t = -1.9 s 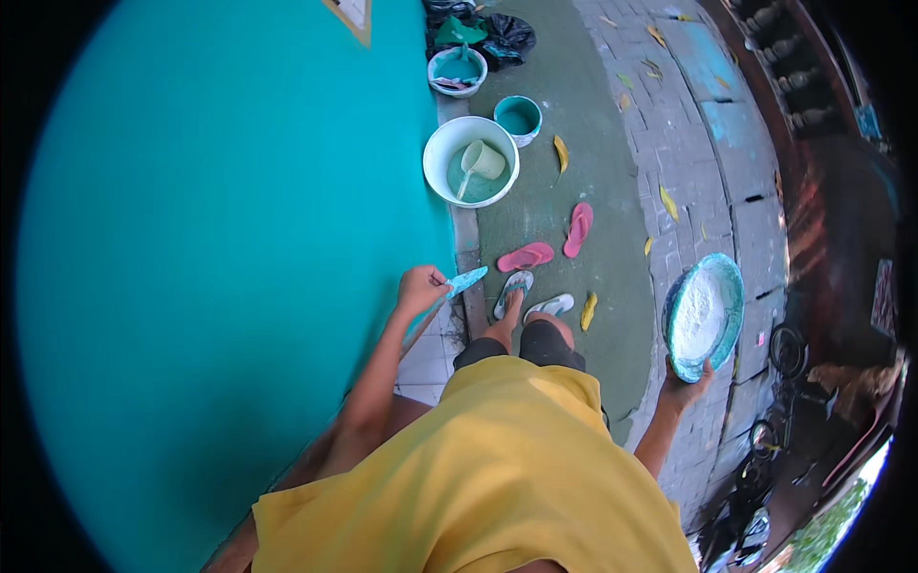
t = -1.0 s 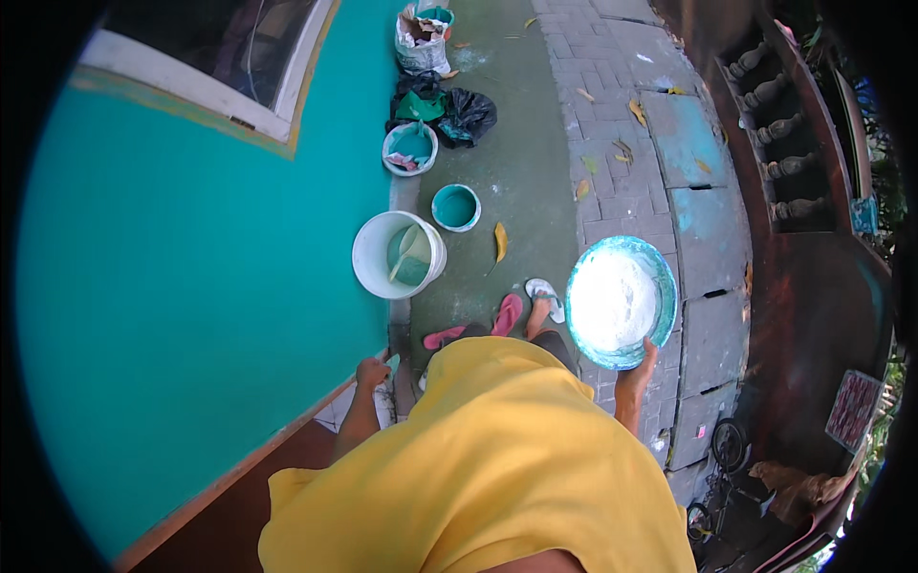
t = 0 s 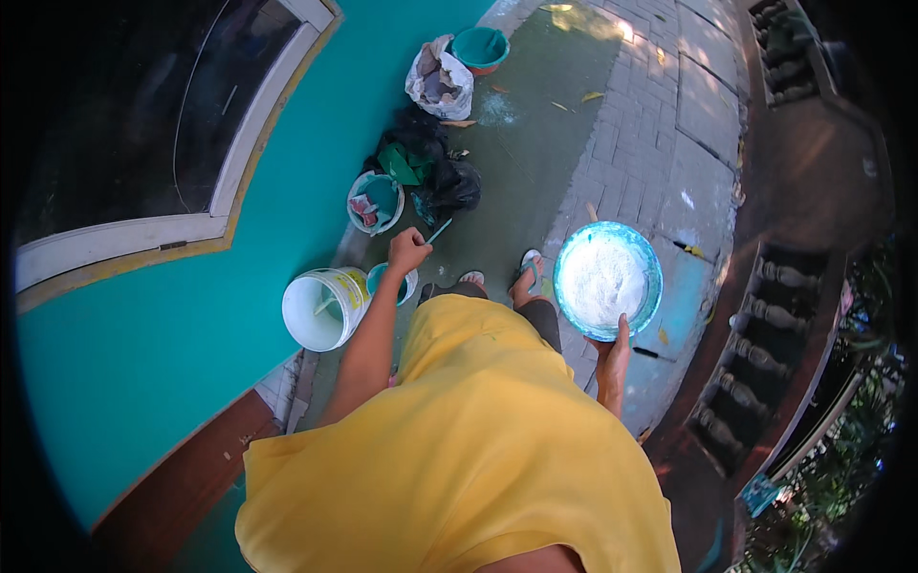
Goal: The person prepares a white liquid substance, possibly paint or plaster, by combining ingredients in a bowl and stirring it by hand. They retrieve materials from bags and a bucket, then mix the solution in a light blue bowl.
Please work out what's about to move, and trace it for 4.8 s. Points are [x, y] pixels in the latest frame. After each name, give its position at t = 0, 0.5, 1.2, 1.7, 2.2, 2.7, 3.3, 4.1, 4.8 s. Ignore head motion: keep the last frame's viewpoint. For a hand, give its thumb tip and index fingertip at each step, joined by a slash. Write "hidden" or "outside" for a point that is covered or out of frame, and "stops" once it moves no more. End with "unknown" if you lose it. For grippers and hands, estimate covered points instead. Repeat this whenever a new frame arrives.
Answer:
light blue plastic bowl: [608, 281] [535, 125] [465, 91] [453, 73] [444, 64] [436, 60] [434, 70] [426, 85] [431, 80]
teal paint-covered scraper: [439, 231] [408, 182] hidden hidden [421, 133] hidden hidden hidden [504, 160]
white paper plaster sack: [439, 80] [439, 80] [439, 80] [439, 80] [417, 87] [415, 91] [418, 79] [390, 84] [390, 84]
left hand: [426, 249]/[419, 247] [414, 186]/[424, 192] [454, 135]/[454, 143] [453, 116]/[453, 126] [434, 100]/[432, 101] [443, 107]/[418, 101] [459, 98]/[427, 89] [464, 119]/[449, 127] [478, 143]/[467, 150]
right hand: [627, 315]/[615, 307] [572, 139]/[569, 135] [483, 72]/[484, 74] [465, 52]/[467, 54] [450, 46]/[455, 43] [438, 41]/[440, 37] [436, 72]/[428, 54] [440, 89]/[432, 61] [447, 75]/[438, 57]

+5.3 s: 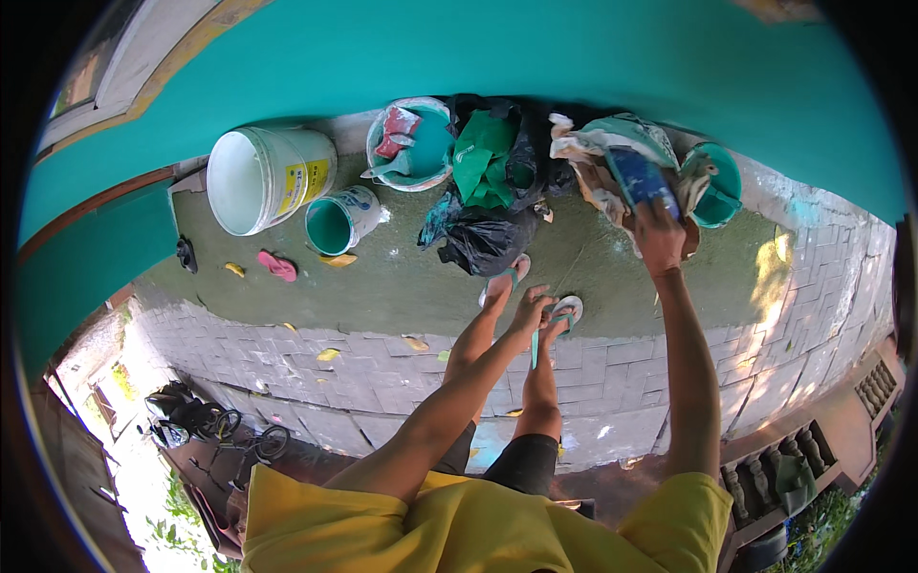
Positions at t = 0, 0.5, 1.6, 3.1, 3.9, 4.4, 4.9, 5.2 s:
light blue plastic bowl: [640, 182] [642, 179] [622, 303] [561, 256] stops
teal paint-covered scraper: [535, 348] [518, 359] hidden hidden hidden hidden hidden hidden
red paint-stained scraper: [396, 132] [396, 132] [396, 132] [426, 163] [447, 149] [421, 141] [390, 138] [390, 138]
left hand: [547, 300]/[544, 288] [528, 311]/[530, 301] [539, 294]/[538, 284] [391, 187]/[379, 172] [408, 197]/[401, 182] [398, 188]/[395, 180] [382, 177]/[378, 173] [374, 173]/[369, 175]
right hand: [649, 210]/[651, 202] [662, 199]/[666, 185] [637, 318]/[636, 315] [441, 158]/[438, 152] [420, 159]/[433, 147] [438, 135]/[426, 121] [452, 144]/[460, 135] [443, 155]/[455, 143]

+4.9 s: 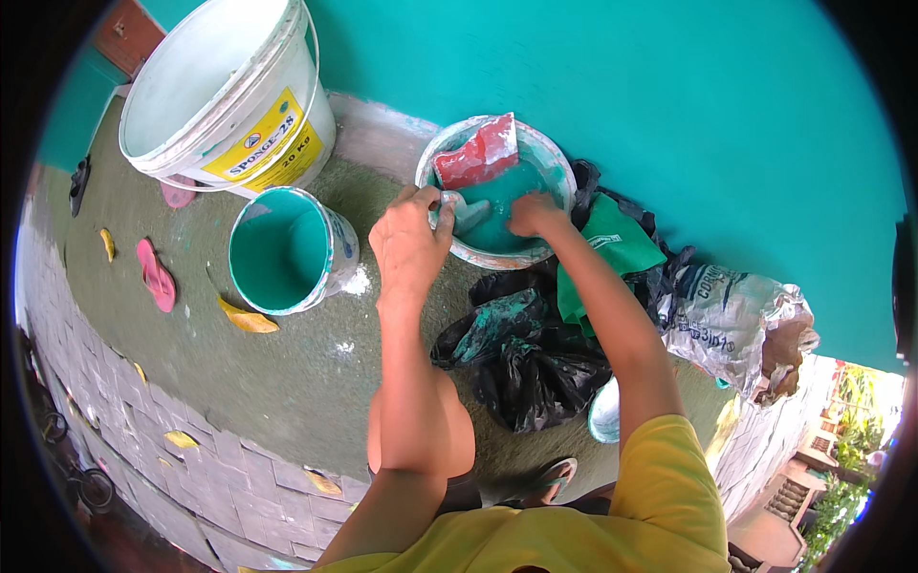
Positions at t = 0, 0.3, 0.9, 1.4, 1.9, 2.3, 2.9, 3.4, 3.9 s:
left hand: [446, 209]/[437, 201] [444, 194]/[429, 192] [439, 201]/[425, 199] [466, 207]/[455, 220] [597, 335]/[586, 339] [611, 338]/[589, 344] [606, 339]/[588, 338] [599, 331]/[577, 335] [563, 303]/[548, 311]
right hand: [509, 225]/[517, 218] [482, 235]/[494, 226] [488, 184]/[477, 176] [516, 182]/[519, 180] [519, 144]/[498, 160] [501, 163]/[507, 174] [495, 171]/[496, 184] [520, 206]/[519, 202] [475, 159]/[466, 150]

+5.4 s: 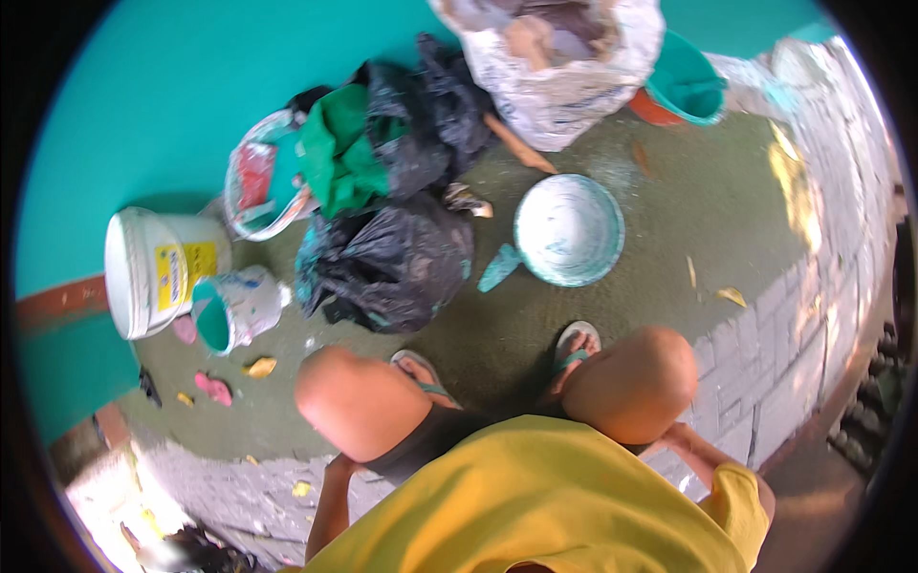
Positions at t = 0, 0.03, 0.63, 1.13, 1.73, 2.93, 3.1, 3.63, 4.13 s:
green fabric tote bag: [341, 148] [341, 148] [341, 148] [338, 146] [333, 126] [377, 141] [363, 136] [325, 123] [350, 96]
left hand: [374, 452]/[365, 429] [375, 454]/[367, 431] [349, 453]/[345, 440] [339, 182]/[338, 199] [370, 170]/[328, 87] [318, 171]/[320, 121] [287, 168]/[272, 100] [217, 124]/[215, 85] [296, 107]/[295, 103]
right hand: [637, 398]/[631, 400] [636, 404]/[630, 406] [645, 407]/[640, 411] [649, 375]/[646, 379] [377, 188]/[361, 182] [452, 192]/[430, 120] [440, 176]/[431, 89] [361, 31]/[346, 24] [432, 216]/[409, 186]

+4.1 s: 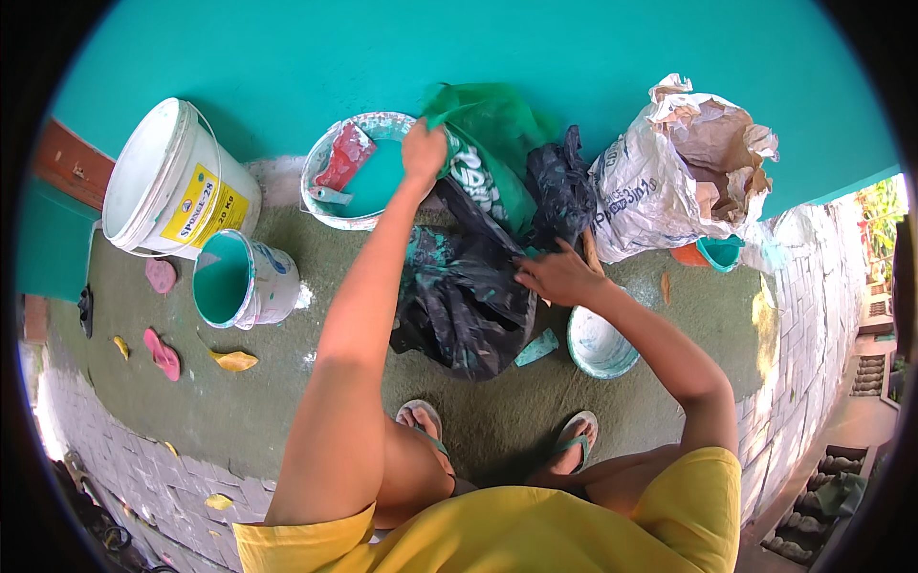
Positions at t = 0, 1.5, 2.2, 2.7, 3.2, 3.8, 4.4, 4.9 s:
green fabric tote bag: [488, 143] [498, 163] stops
paint-stained black plastic bag: [462, 294] [474, 312] [470, 332] [469, 333] [477, 344] [478, 322] [491, 316] [495, 315]
left hand: [442, 123]/[436, 118] [446, 229]/[413, 198] [385, 301]/[407, 269] [402, 282]/[401, 271] [403, 294]/[412, 287] [423, 262]/[412, 264] [453, 280]/[456, 283] [454, 277]/[458, 278]
right hand: [521, 281]/[510, 247] [537, 370]/[528, 346] [503, 423]/[494, 402] [490, 377]/[475, 331] [515, 408]/[490, 383] [493, 341]/[496, 319] [491, 262]/[497, 251] [485, 268]/[495, 261]

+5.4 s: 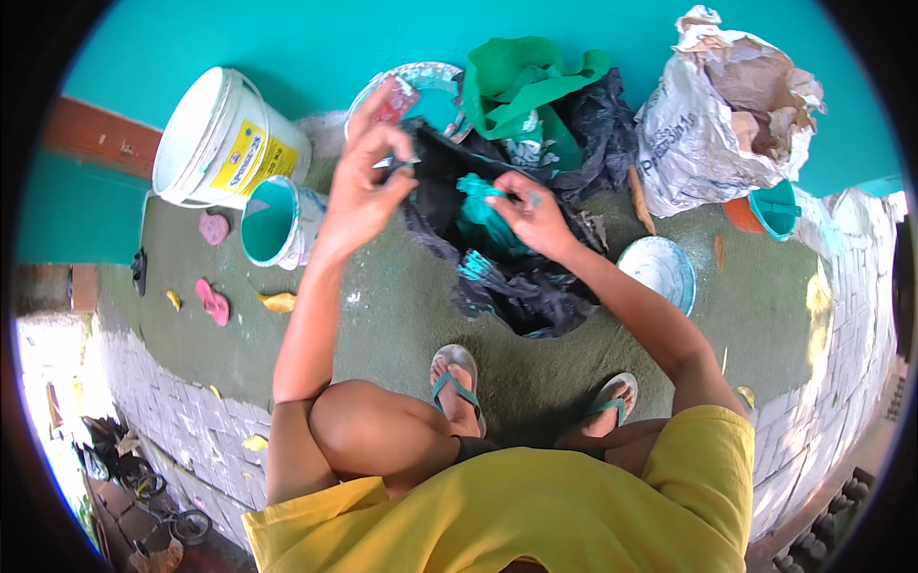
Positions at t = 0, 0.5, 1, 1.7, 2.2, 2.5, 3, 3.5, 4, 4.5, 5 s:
plain black plastic bag: [597, 136] [597, 136] [597, 136] [584, 137] [589, 145] [604, 155] [602, 162] [579, 179] [586, 192] [594, 185] [594, 185]
teal paint-soaked rag: [485, 212] [465, 198] [493, 217] stops
wooden stick: [640, 201] [640, 201] hidden hidden [626, 176] [624, 178] [683, 224] [701, 261] [701, 261] [701, 261] hidden
left hand: [405, 174]/[405, 163] [378, 169]/[376, 148] [400, 157]/[401, 141] [556, 185]/[546, 175] [580, 150]/[562, 141] [587, 141]/[573, 142] [539, 124]/[537, 129] [559, 229]/[549, 226] [539, 206]/[520, 193] [327, 40]/[302, 43] [411, 530]/[407, 497]
right hand: [491, 199]/[498, 196] [469, 199]/[477, 197] [562, 169]/[576, 159] [608, 203]/[613, 182] [605, 216]/[609, 194] [607, 217]/[618, 206] [661, 233]/[668, 229] [583, 135]/[601, 122] [603, 190]/[609, 171] [691, 212]/[700, 212] [634, 298]/[632, 287]

